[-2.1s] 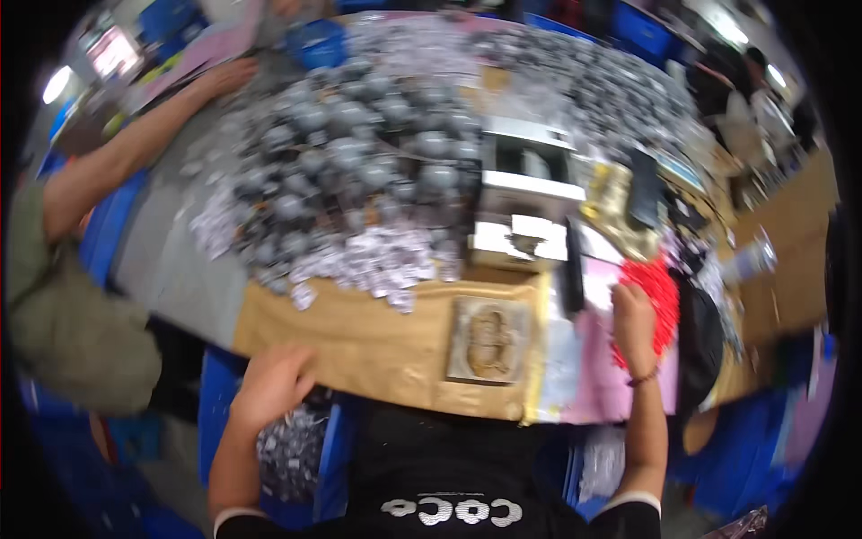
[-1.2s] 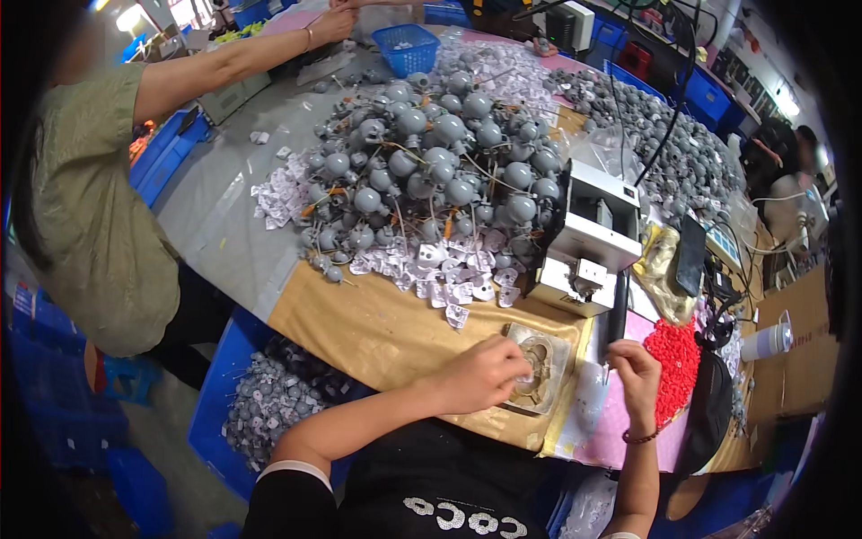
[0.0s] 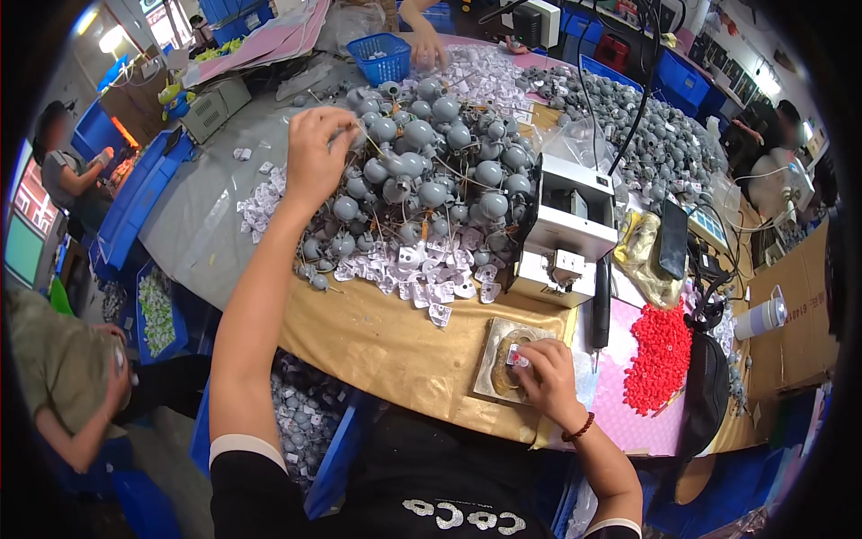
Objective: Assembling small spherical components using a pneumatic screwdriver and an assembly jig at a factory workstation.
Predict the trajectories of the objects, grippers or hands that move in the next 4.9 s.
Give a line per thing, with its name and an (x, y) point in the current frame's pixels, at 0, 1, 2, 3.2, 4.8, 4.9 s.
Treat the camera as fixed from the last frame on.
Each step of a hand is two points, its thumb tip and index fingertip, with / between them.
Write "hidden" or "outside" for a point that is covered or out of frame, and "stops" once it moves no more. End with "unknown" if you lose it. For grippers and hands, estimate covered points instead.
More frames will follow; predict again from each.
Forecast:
black powered screwdriver: (601, 303) (601, 303) (601, 303) (601, 303) (686, 291) (693, 259)
grey ball assembly with cord: (353, 135) (487, 379) (490, 361) (554, 348) (520, 349) (523, 350)
left hand: (347, 138)/(351, 124) (495, 387)/(499, 368) (491, 375)/(493, 346) (498, 372)/(508, 360) (510, 364)/(515, 343) (509, 364)/(516, 344)
right hand: (521, 369)/(524, 353) (525, 384)/(520, 376) (525, 386)/(518, 361) (554, 359)/(559, 332) (623, 290)/(675, 255) (615, 259)/(672, 213)

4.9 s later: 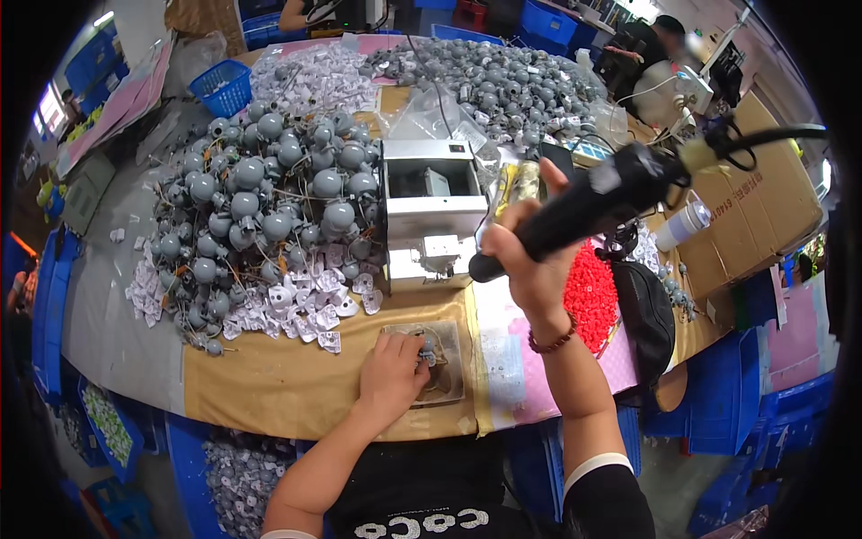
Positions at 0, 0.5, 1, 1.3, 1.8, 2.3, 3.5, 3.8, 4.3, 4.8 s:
black powered screwdriver: (579, 209) (456, 164) (485, 283) (488, 296) (487, 340) (519, 249) (480, 279) stops
small white plastic plate: hidden hidden hidden hidden (331, 341) (331, 341) (331, 341) (333, 342) (334, 360) (422, 357)
left hand: (422, 366)/(420, 344) (421, 366)/(418, 344) (422, 363)/(421, 343) (422, 365)/(418, 347) (424, 366)/(418, 346) (426, 366)/(420, 340) (235, 426)/(228, 412) (342, 361)/(331, 342) (344, 376)/(343, 366) (427, 370)/(433, 353)
right hand: (486, 233)/(543, 161) (414, 217)/(435, 185) (418, 326)/(433, 305) (419, 340)/(446, 266) (416, 358)/(434, 299) (504, 264)/(513, 245) (525, 313)/(521, 310) (550, 294)/(546, 284) (552, 294)/(550, 287) (540, 303)/(536, 293)

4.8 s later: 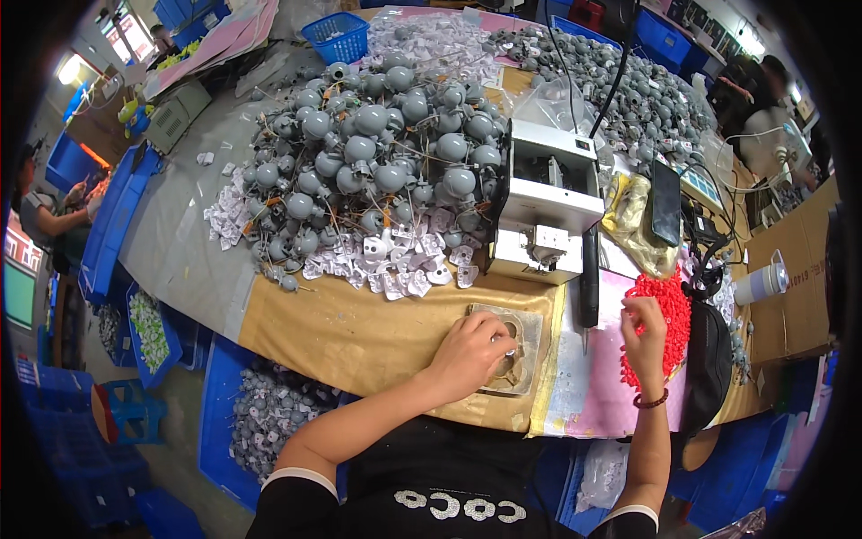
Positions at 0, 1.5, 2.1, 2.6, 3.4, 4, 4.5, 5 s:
grey ball assembly with cord: (451, 148) (458, 150) (475, 314) (473, 372) (485, 360) (563, 342) (524, 337) (508, 332)
left hand: (501, 357)/(512, 343) (462, 177)/(466, 131) (502, 341)/(496, 295) (483, 382)/(479, 355) (482, 374)/(488, 338) (486, 369)/(498, 343) stops
right hand: (623, 321)/(623, 311) (554, 332)/(561, 308) (535, 330)/(530, 299) (514, 362)/(503, 345) (514, 367)/(510, 343) (558, 353)/(556, 329) (525, 351)/(518, 320) (511, 345)/(508, 316)

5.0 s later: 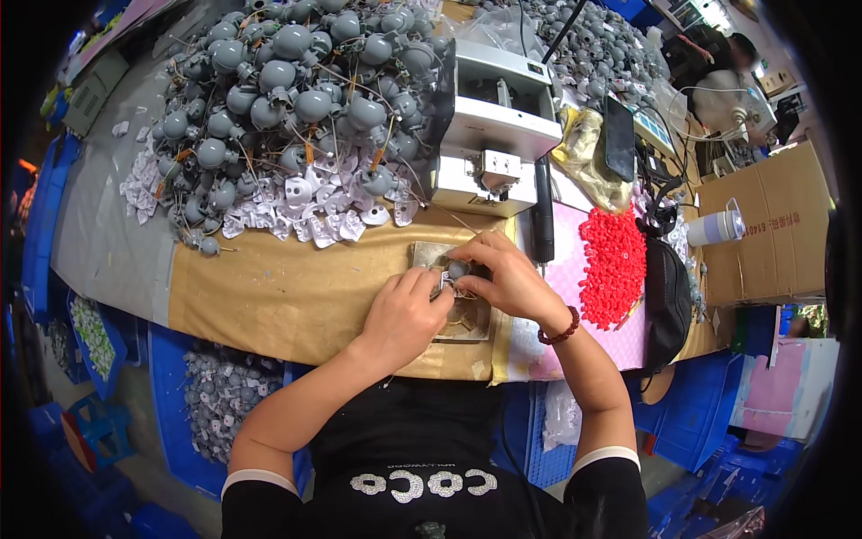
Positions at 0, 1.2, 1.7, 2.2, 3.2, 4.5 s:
black powered screwdriver: (543, 212) (630, 119) (569, 174) (576, 221) (581, 183) (554, 205)
left hand: (435, 313)/(447, 293) (450, 298)/(454, 271) (449, 297)/(449, 274) (450, 293)/(449, 274) (452, 294)/(450, 265) (210, 360)/(207, 344)
right hand: (461, 287)/(454, 254) (542, 119)/(572, 96) (482, 216)/(510, 183) (469, 257)/(489, 230) (556, 196)/(569, 182) (575, 258)/(576, 253)

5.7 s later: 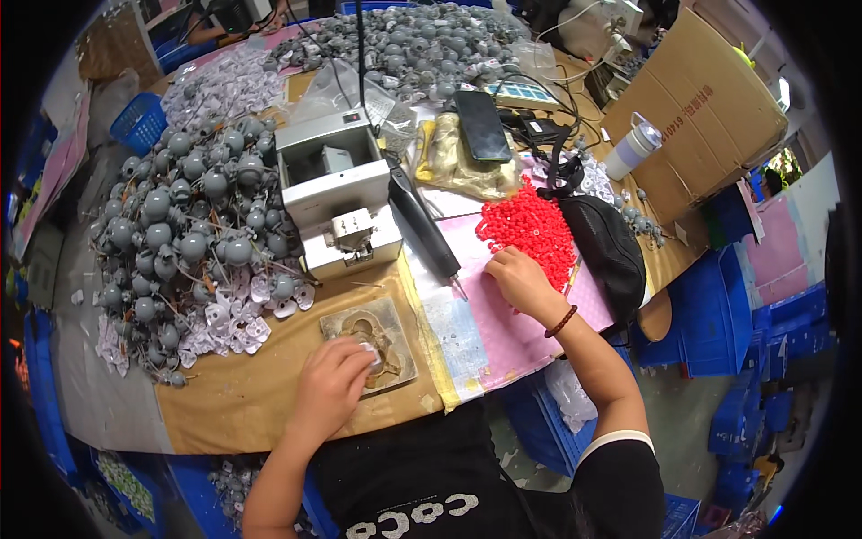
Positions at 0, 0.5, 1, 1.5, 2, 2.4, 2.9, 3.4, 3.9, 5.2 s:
grey ball assembly with cord: hidden hidden hidden hidden (235, 137) (78, 132) (302, 348) (355, 349) (261, 332) (369, 392)
grey ball shell: hidden hidden hidden hidden hidden hidden hidden (298, 280) (283, 301) (256, 366)
left hand: (364, 370)/(365, 357) (358, 370)/(351, 342) (320, 346)/(315, 327) (264, 236)/(260, 212) (240, 148)/(225, 131) (84, 128)/(90, 121) (306, 357)/(296, 331) (285, 341)/(264, 325) (271, 332)/(263, 329) (373, 396)/(367, 376)
right hand: (497, 279)/(495, 277) (497, 289)/(489, 285) (379, 347)/(374, 341) (382, 349)/(371, 339) (393, 347)/(383, 324) (384, 340)/(378, 326) (303, 306)/(283, 277) (310, 319)/(302, 299) (254, 297)/(242, 290) (393, 349)/(370, 339)

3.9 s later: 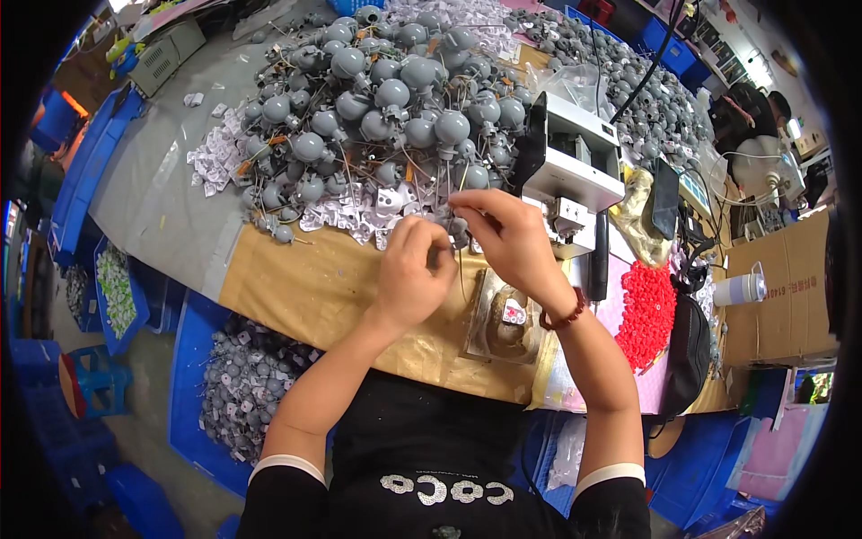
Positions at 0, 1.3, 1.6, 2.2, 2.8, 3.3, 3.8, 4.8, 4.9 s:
black powered screwdriver: (598, 256) (598, 256) (598, 256) (598, 256) (598, 256) (598, 256) (598, 247) (628, 186) (629, 204)
grey ball assembly with cord: (442, 248) (486, 357) (484, 325) (561, 325) (522, 308) (518, 298) (519, 311) stops
grey ball shell: (459, 232) (389, 273) stops
left hand: (442, 253)/(443, 246) (488, 362)/(498, 343) (481, 343)/(501, 316) (491, 332)/(508, 312) (486, 335)/(504, 319) (489, 333)/(506, 316) (505, 319)/(516, 298) stops
right hand: (463, 214)/(454, 200) (523, 332)/(513, 312) (520, 343)/(514, 319) (553, 334)/(558, 317) (525, 325)/(517, 297) (523, 309)/(519, 278) (592, 240)/(610, 218) (570, 201)/(591, 159) (571, 218)/(591, 175)

